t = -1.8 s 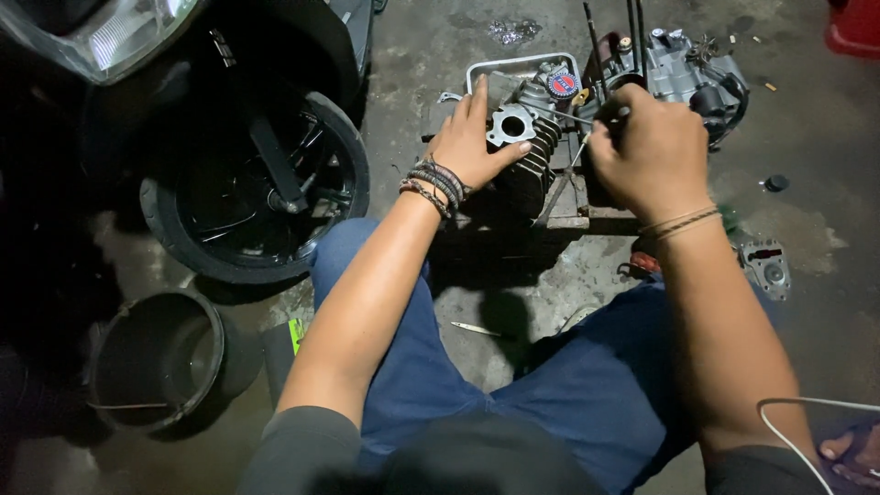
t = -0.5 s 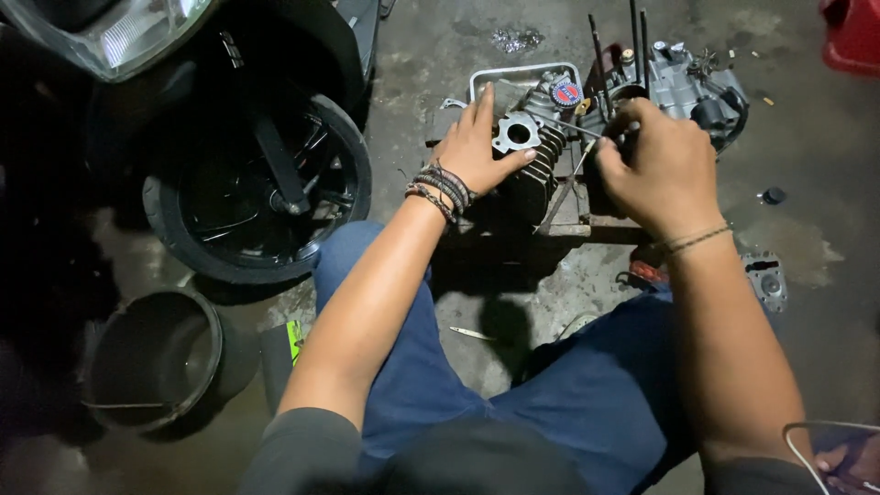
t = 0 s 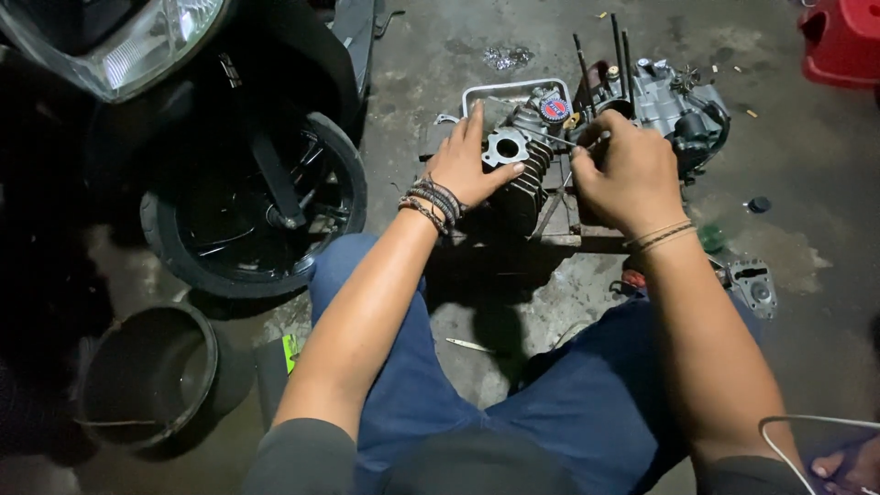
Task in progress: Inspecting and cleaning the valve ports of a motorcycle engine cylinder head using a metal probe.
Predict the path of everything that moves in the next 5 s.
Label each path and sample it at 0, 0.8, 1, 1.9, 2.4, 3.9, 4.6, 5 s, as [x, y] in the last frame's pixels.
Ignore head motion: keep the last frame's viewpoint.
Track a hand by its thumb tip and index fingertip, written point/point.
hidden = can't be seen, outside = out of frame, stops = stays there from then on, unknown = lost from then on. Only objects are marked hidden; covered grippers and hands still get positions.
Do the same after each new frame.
right hand: [583, 157]/[587, 145] [611, 156]/[610, 141] [607, 160]/[605, 140] [622, 155]/[618, 142] [606, 168]/[606, 146] [607, 163]/[614, 146] [598, 163]/[603, 153] [580, 159]/[585, 147]

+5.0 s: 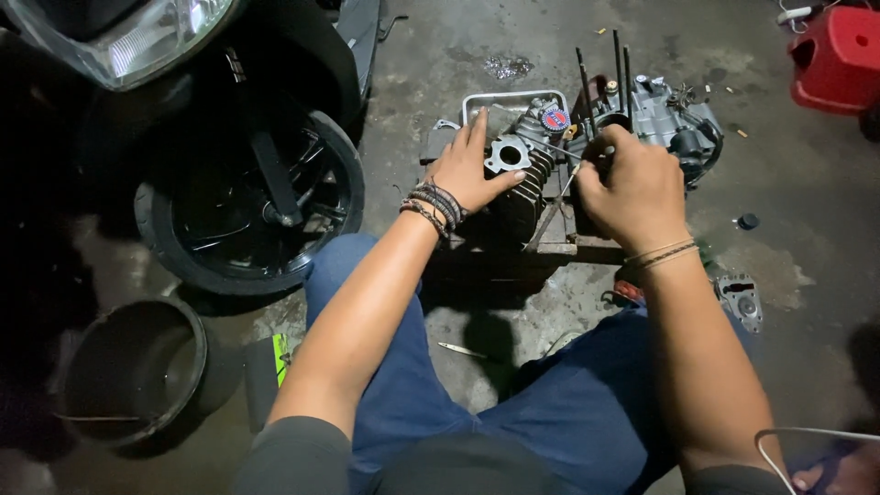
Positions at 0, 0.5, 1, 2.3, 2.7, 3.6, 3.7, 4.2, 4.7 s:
right hand: [588, 168]/[593, 156] [616, 164]/[618, 157] [617, 168]/[623, 159] [602, 173]/[611, 157] [594, 172]/[604, 157] [597, 180]/[604, 163] [603, 186]/[604, 168] [611, 184]/[607, 168] [590, 178]/[587, 162]

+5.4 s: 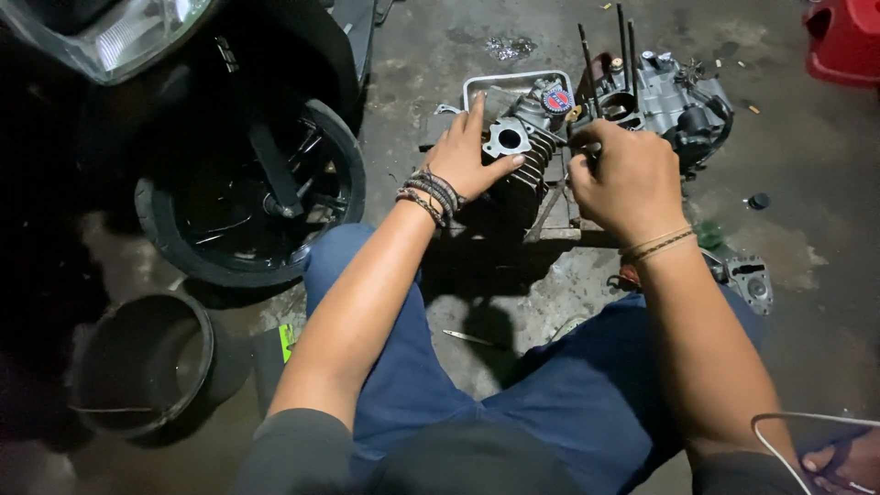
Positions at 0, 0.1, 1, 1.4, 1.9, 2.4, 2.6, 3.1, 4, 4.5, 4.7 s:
thin metal probe: [553, 138] [551, 139] [570, 124] [559, 133] [561, 126] [560, 126] [556, 126] [549, 126] [539, 128] [535, 122] [534, 119]
left hand: [520, 157]/[480, 94] [521, 157]/[480, 94] [517, 158]/[478, 90] [518, 158]/[475, 71] [523, 159]/[485, 81] [522, 166]/[499, 96] stops
right hand: [583, 158]/[580, 141] [582, 166]/[578, 145] [621, 132]/[613, 122] [593, 164]/[585, 144] [589, 154]/[584, 135] [583, 149]/[583, 121] [576, 154]/[576, 135] [570, 161]/[579, 137] [557, 179]/[561, 146] stops

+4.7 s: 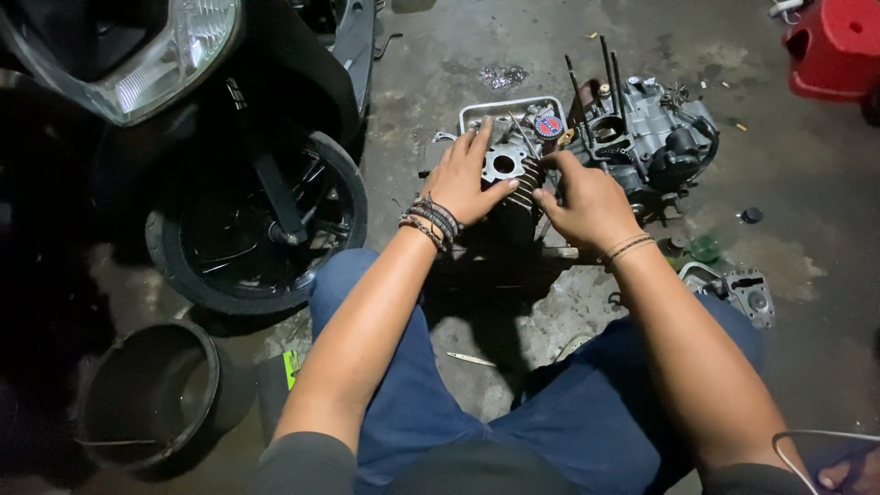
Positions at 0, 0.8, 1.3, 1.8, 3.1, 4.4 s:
thin metal probe: [525, 140] [531, 115] [532, 163] [533, 164] [563, 179] [568, 182]
left hand: [516, 184]/[489, 118] [514, 186]/[490, 123] [512, 180]/[472, 105] [513, 183]/[481, 111] [504, 210]/[470, 120] [502, 210]/[468, 121]
right hand: [547, 196]/[550, 166] [554, 175]/[558, 140] [546, 188]/[539, 167] [544, 189]/[539, 171] [596, 192]/[605, 191] [607, 178]/[613, 190]

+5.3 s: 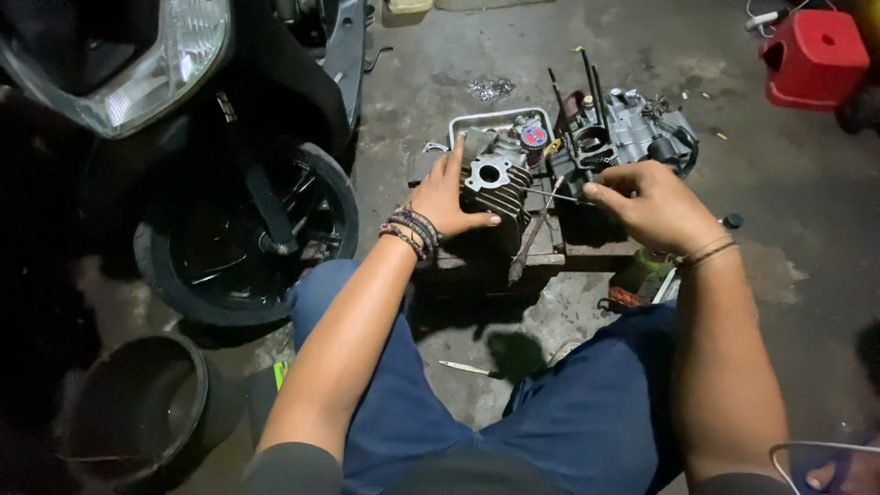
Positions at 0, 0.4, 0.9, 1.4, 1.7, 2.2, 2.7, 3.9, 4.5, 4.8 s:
right hand: [594, 190]/[597, 201] [591, 189]/[593, 192] [601, 184]/[609, 201] [594, 185]/[598, 194] [591, 191]/[599, 190] [594, 190]/[602, 199] [585, 194]/[593, 203] [608, 184]/[614, 198] stops

